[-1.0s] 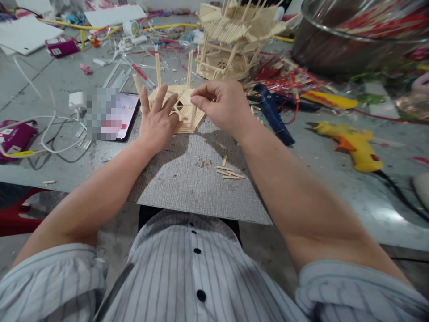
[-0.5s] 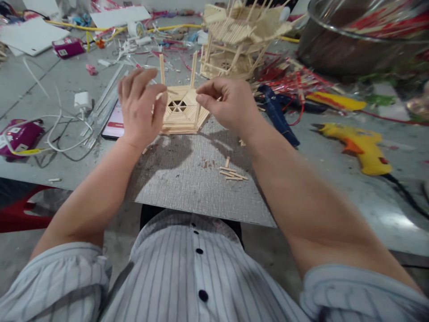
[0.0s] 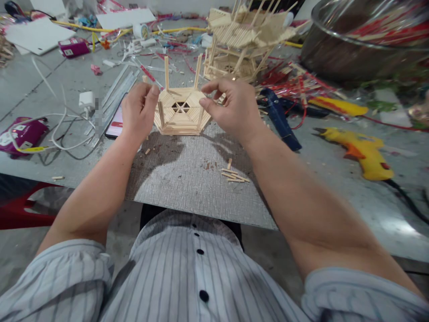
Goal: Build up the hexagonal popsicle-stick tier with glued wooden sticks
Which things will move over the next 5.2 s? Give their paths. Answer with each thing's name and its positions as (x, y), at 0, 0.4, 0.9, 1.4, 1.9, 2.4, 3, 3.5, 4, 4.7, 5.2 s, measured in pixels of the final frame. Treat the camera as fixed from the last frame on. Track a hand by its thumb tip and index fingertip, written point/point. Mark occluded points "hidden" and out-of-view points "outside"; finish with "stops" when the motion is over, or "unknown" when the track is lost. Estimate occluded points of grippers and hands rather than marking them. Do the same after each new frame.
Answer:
left hand: (156, 85)/(155, 104) (164, 91)/(161, 106) (164, 94)/(163, 107) (171, 102)/(167, 116) (171, 103)/(169, 120) (171, 104)/(170, 120) (171, 104)/(169, 122) (171, 104)/(170, 121) (171, 105)/(170, 120) (172, 110)/(170, 122) (176, 116)/(176, 121)
right hand: (198, 103)/(198, 97) (194, 110)/(189, 102) (188, 113)/(180, 113) (184, 124)/(173, 128) (185, 124)/(173, 129) (185, 123)/(175, 128) (185, 124)/(177, 127) (185, 124)/(177, 127) (185, 124)/(176, 127) (183, 124)/(177, 128) (211, 87)/(205, 87)

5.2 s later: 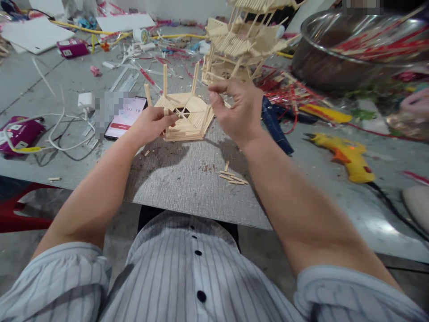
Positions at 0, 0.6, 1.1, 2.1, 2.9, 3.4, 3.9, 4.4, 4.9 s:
left hand: (176, 119)/(176, 124) (170, 95)/(178, 117) (210, 134)/(203, 140) (219, 129)/(207, 134) (220, 135)/(209, 138) stops
right hand: (210, 92)/(204, 92) (218, 87)/(216, 87) (223, 117)/(221, 117) (228, 122)/(219, 118) (221, 134)/(221, 137) (218, 135)/(221, 139) (218, 137)/(222, 138) (216, 139)/(218, 138) (215, 140)/(217, 138)

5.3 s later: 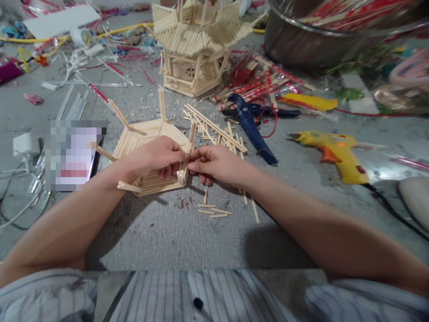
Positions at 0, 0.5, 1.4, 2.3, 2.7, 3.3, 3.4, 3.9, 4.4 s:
left hand: (188, 160)/(178, 170) (184, 161)/(178, 170) (187, 159)/(176, 170) (186, 158)/(176, 171) (187, 159)/(176, 171) (185, 156)/(177, 169) (184, 157)/(177, 168) (157, 130)/(153, 139) (133, 176)/(130, 145)
right hand: (188, 168)/(187, 167) (187, 173)/(188, 169) (185, 174)/(189, 171) (184, 174)/(188, 173) (183, 175)/(188, 173) (187, 176)/(189, 175) (188, 172)/(190, 172) (194, 144)/(187, 140) (198, 145)/(185, 134)

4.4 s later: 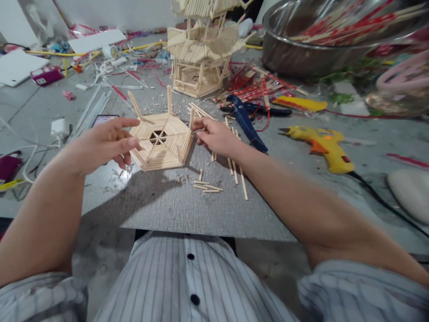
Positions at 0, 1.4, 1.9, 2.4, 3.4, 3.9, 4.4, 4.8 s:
thin wooden stick: hidden hidden hidden (229, 155) (212, 142) (202, 147) (197, 137) (199, 143)
thin wooden stick: hidden hidden hidden hidden hidden (228, 136) (203, 143) (202, 144)
right hand: (199, 134)/(188, 125) (195, 143)/(188, 139) (229, 127)/(227, 126) (227, 157)/(233, 156) (209, 138)/(216, 142) (229, 144)/(235, 150) (200, 159)/(204, 160) (195, 162)/(202, 164)

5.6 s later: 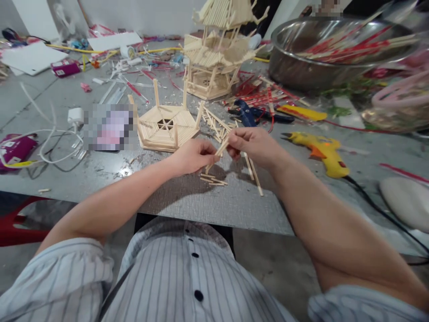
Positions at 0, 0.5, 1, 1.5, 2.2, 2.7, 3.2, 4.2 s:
thin wooden stick: (219, 152) (208, 164) (168, 84) hidden hidden hidden hidden hidden
thin wooden stick: (225, 143) (221, 147) (202, 130) (189, 131) (188, 133) stops
left hand: (218, 159)/(214, 162) (212, 161)/(210, 164) (168, 97)/(168, 105) (179, 123)/(178, 126) (183, 133)/(177, 136) (184, 134)/(179, 138) (185, 136)/(181, 139) (186, 137)/(182, 139)
right hand: (217, 144)/(228, 151) (215, 147)/(221, 146) (205, 122)/(208, 120) (193, 125)/(202, 116) (186, 130)/(192, 121) (186, 130)/(190, 124) (186, 135)/(188, 129) (190, 132)/(188, 126)

